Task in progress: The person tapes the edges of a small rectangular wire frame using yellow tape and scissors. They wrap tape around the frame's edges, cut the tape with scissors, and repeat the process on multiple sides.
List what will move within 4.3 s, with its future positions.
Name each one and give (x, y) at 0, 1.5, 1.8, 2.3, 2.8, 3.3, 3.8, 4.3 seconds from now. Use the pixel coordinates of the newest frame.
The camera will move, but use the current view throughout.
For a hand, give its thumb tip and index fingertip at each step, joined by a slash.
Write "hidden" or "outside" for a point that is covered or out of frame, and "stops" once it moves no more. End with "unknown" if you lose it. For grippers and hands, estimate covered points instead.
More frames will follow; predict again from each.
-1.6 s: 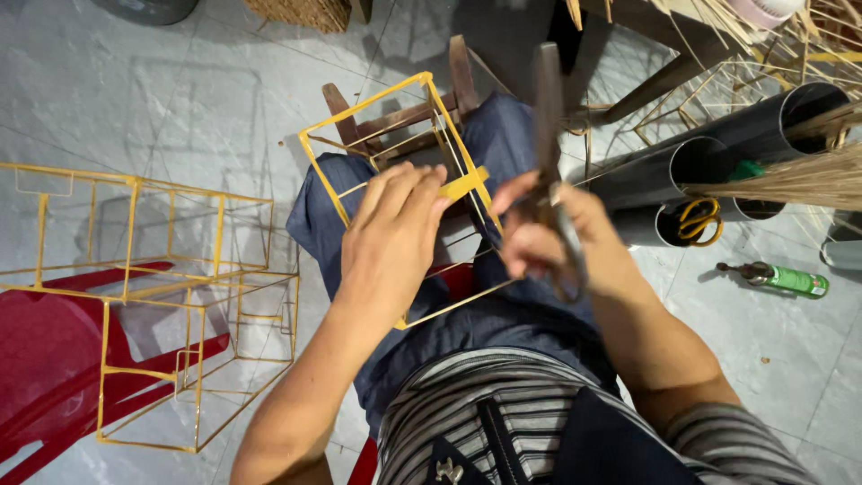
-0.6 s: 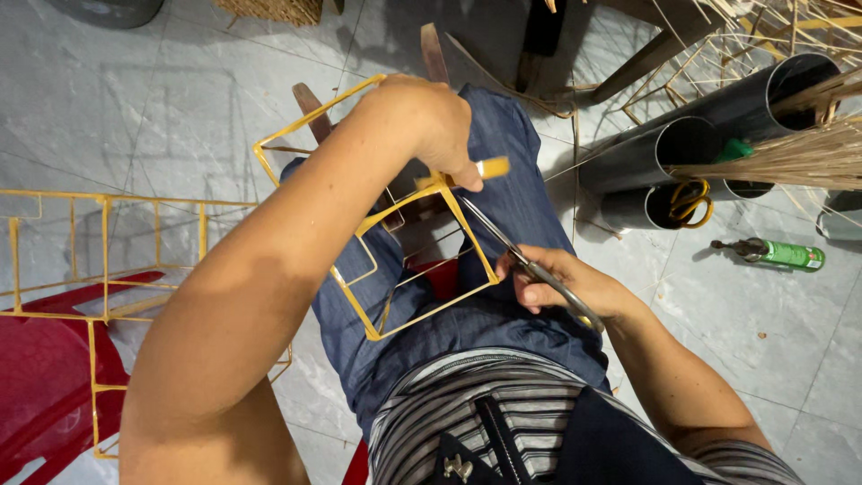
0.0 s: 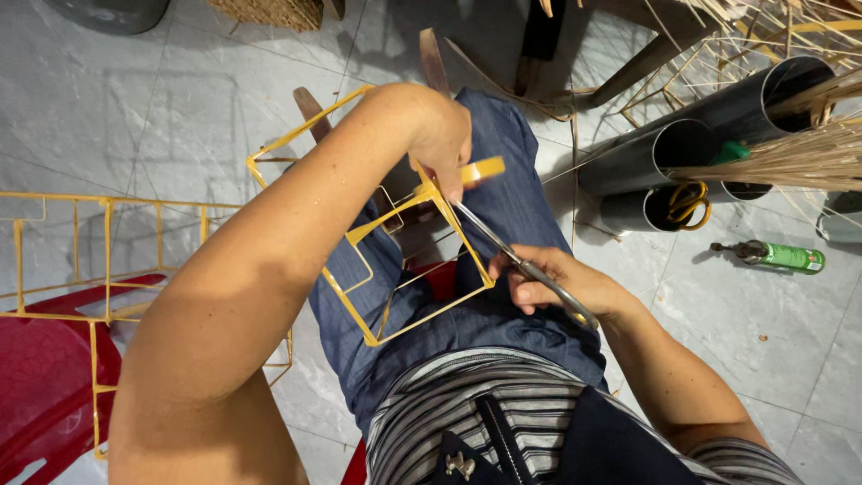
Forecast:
small yellow-taped rectangular wire frame: (377, 209) (378, 222) (374, 211) (374, 211) (376, 210) (357, 196) (400, 211) (400, 211)
roll of yellow tape: (474, 171) (243, 96) (251, 254) (456, 344) (443, 321) (403, 321) hidden hidden
large metal scissors: (523, 263) (431, 144) (482, 126) (519, 308) (503, 295) (446, 297) hidden hidden
left hand: (451, 204)/(444, 182) (278, 182)/(249, 135) (276, 335)/(254, 297) (383, 367)/(367, 337) (372, 321)/(357, 317) (356, 340)/(352, 320) (255, 290)/(254, 241) (562, 278)/(597, 334)
right hand: (515, 297)/(492, 279) (417, 181)/(423, 161) (451, 158)/(462, 117) (514, 359)/(472, 314) (483, 335)/(462, 298) (445, 342)/(424, 301) (364, 354)/(351, 319) (481, 311)/(510, 278)

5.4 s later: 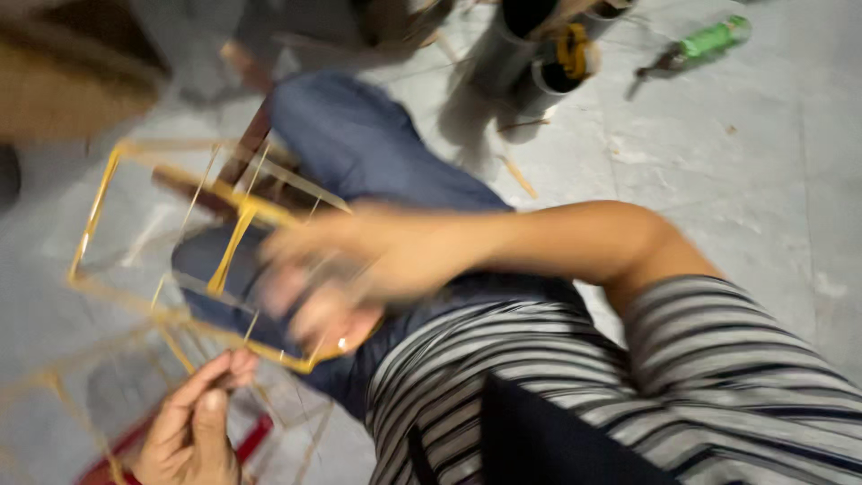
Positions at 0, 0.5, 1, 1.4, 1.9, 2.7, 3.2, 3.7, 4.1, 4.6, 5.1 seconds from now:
small yellow-taped rectangular wire frame: (226, 253) (214, 250) (222, 248) (222, 254) (210, 253) (221, 250) (226, 255) (230, 256) (234, 241) (241, 240) (225, 254)
roll of yellow tape: (343, 327) (338, 328) (360, 326) (402, 299) (392, 197) (386, 189) (384, 188) (400, 178) (410, 155) (408, 167) (401, 166)
large metal scissors: (323, 290) (387, 332) (349, 337) (423, 268) (409, 224) (400, 208) (402, 166) (433, 143) (431, 135) (462, 132) (475, 247)
left hand: (222, 384)/(226, 357) (319, 367)/(306, 340) (320, 370)/(303, 346) (329, 358)/(315, 352) (325, 351)/(317, 348) (330, 338)/(320, 344) (374, 283)/(353, 250) (387, 237)/(383, 236) (396, 187)/(387, 184) (401, 198)/(400, 175) (385, 217)/(390, 188)
right hand: (327, 318)/(289, 285) (414, 328)/(395, 303) (384, 352)/(365, 322) (433, 296)/(401, 269) (426, 230)/(408, 199) (419, 220)/(401, 186) (408, 197)/(396, 159) (428, 177)/(416, 147) (421, 175)/(420, 138) (438, 191)/(457, 129) (487, 297)/(468, 265)

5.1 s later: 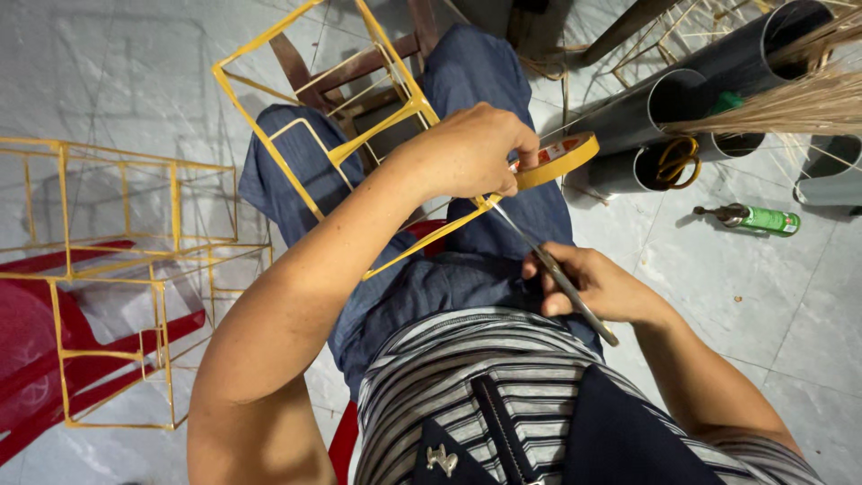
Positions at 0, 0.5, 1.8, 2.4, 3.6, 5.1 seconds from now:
small yellow-taped rectangular wire frame: (361, 135) (361, 135) (343, 103) (358, 109) (359, 91) (353, 67)
roll of yellow tape: (552, 159) (513, 26) outside (112, 75) (234, 166) (403, 143)
large metal scissors: (550, 265) (576, 204) outside outside (476, 134) (505, 73)
left hand: (507, 193)/(526, 172) (505, 74)/(507, 39) (122, 133)/(70, 116) (162, 78)/(137, 64) (255, 164)/(234, 157) (293, 152)/(269, 140)
right hand: (541, 314)/(528, 278) (539, 227)/(550, 212) outside outside (445, 171)/(439, 154) (458, 134)/(446, 89)

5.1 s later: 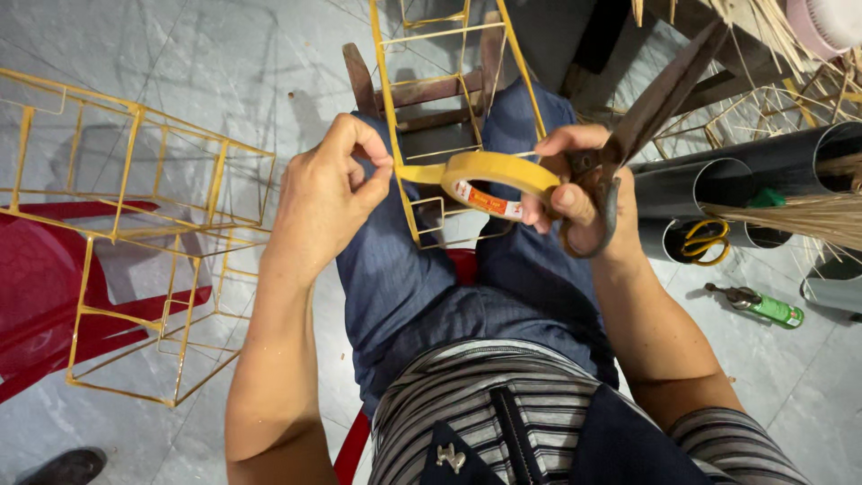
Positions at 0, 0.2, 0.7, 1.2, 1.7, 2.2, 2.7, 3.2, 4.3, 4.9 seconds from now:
small yellow-taped rectangular wire frame: (451, 101) (450, 98) (437, 118) (436, 118) (437, 114) (437, 108) (438, 111) (438, 111) (439, 107) (460, 158)
roll of yellow tape: (498, 186) (498, 181) (636, 152) (566, 156) (562, 158) (580, 155) (561, 139) (612, 143) (229, 111) (294, 161)
large metal scissors: (620, 148) (617, 134) (708, 116) (626, 122) (629, 120) (659, 120) (681, 177) (561, 251) (544, 176) (585, 77)
left hand: (384, 170)/(367, 155) (391, 170)/(393, 159) (386, 181)/(397, 167) (392, 185)/(393, 161) (463, 174)/(438, 172) (526, 167)/(518, 151) (534, 166)/(544, 142) (552, 161)/(582, 135) (270, 186)/(248, 153) (302, 254)/(290, 210)
right hand: (563, 194)/(551, 146) (559, 178)/(546, 134) (645, 146)/(651, 97) (582, 154)/(590, 109) (581, 150)/(588, 114) (604, 151)/(619, 108) (620, 184)/(669, 134) (538, 283)/(530, 249) (506, 174)/(523, 134) (542, 80)/(532, 43)

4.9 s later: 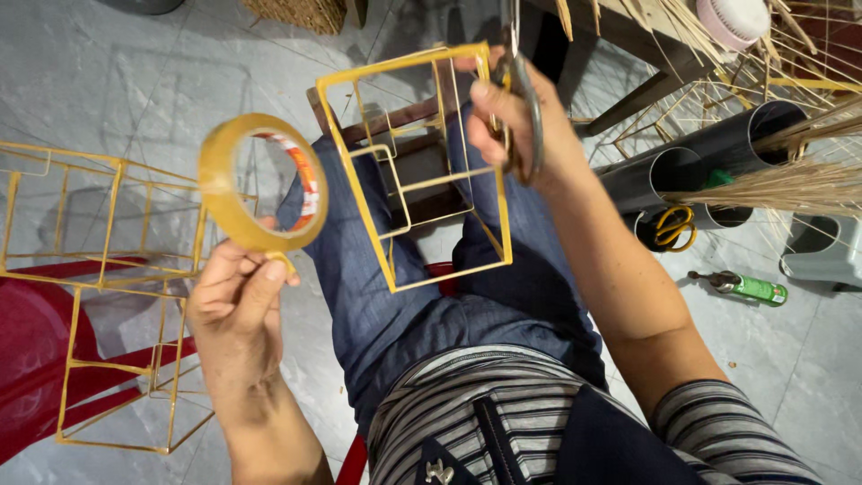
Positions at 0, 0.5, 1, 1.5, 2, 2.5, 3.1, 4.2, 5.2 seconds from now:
small yellow-taped rectangular wire frame: (415, 164) (394, 146) (396, 150) (394, 152) (395, 153) (397, 149) (392, 145) (383, 144) (379, 135)
roll of yellow tape: (263, 183) (486, 236) (463, 178) (499, 161) (535, 143) (514, 150) (536, 133) (535, 105) (218, 143)
large metal scissors: (515, 81) (569, 165) (556, 123) (583, 85) (596, 109) (552, 104) (597, 96) (516, 213) (483, 122)
left hand: (278, 268)/(264, 230) (415, 276)/(418, 243) (368, 172)/(355, 154) (386, 176)/(372, 170) (386, 175)/(365, 170) (449, 177)/(462, 142) (499, 131)/(518, 119) (484, 127)/(508, 96) (262, 215)/(246, 198)
right hand: (476, 87)/(465, 58) (541, 222)/(511, 151) (516, 174)/(497, 131) (562, 133)/(523, 86) (559, 137)/(555, 87) (521, 140)/(520, 102) (551, 134)/(573, 81) (492, 232)/(488, 215) (456, 157)/(461, 111)

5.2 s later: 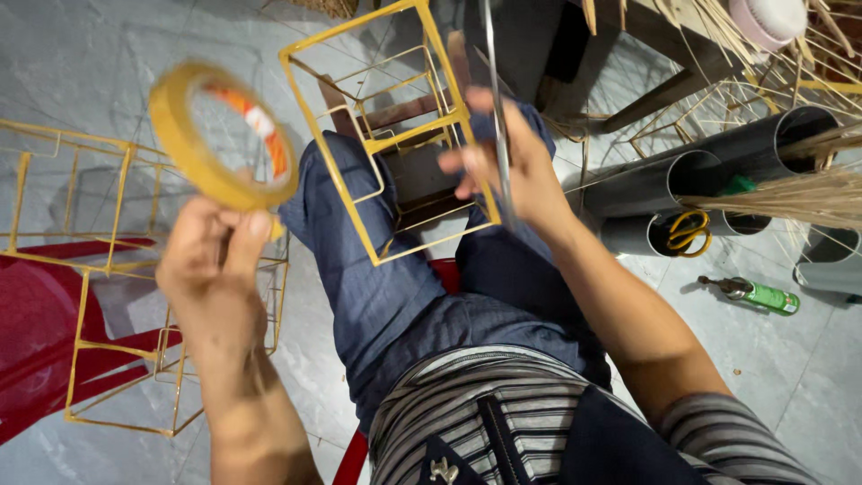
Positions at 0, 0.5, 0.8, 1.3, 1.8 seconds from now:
small yellow-taped rectangular wire frame: (391, 132) (410, 104) (394, 105) stops
roll of yellow tape: (225, 137) (291, 220) (430, 292) (470, 231) (479, 206)
large metal scissors: (498, 121) (523, 110) (592, 173) (557, 207) (557, 168)
left hand: (268, 212)/(252, 194) (311, 306)/(301, 276) (405, 367)/(409, 332) (352, 234)/(331, 211) (379, 219)/(365, 205)
right hand: (469, 157)/(475, 109) (487, 135)/(483, 103) (529, 216)/(528, 151) (517, 257)/(500, 199) (517, 216)/(499, 155)

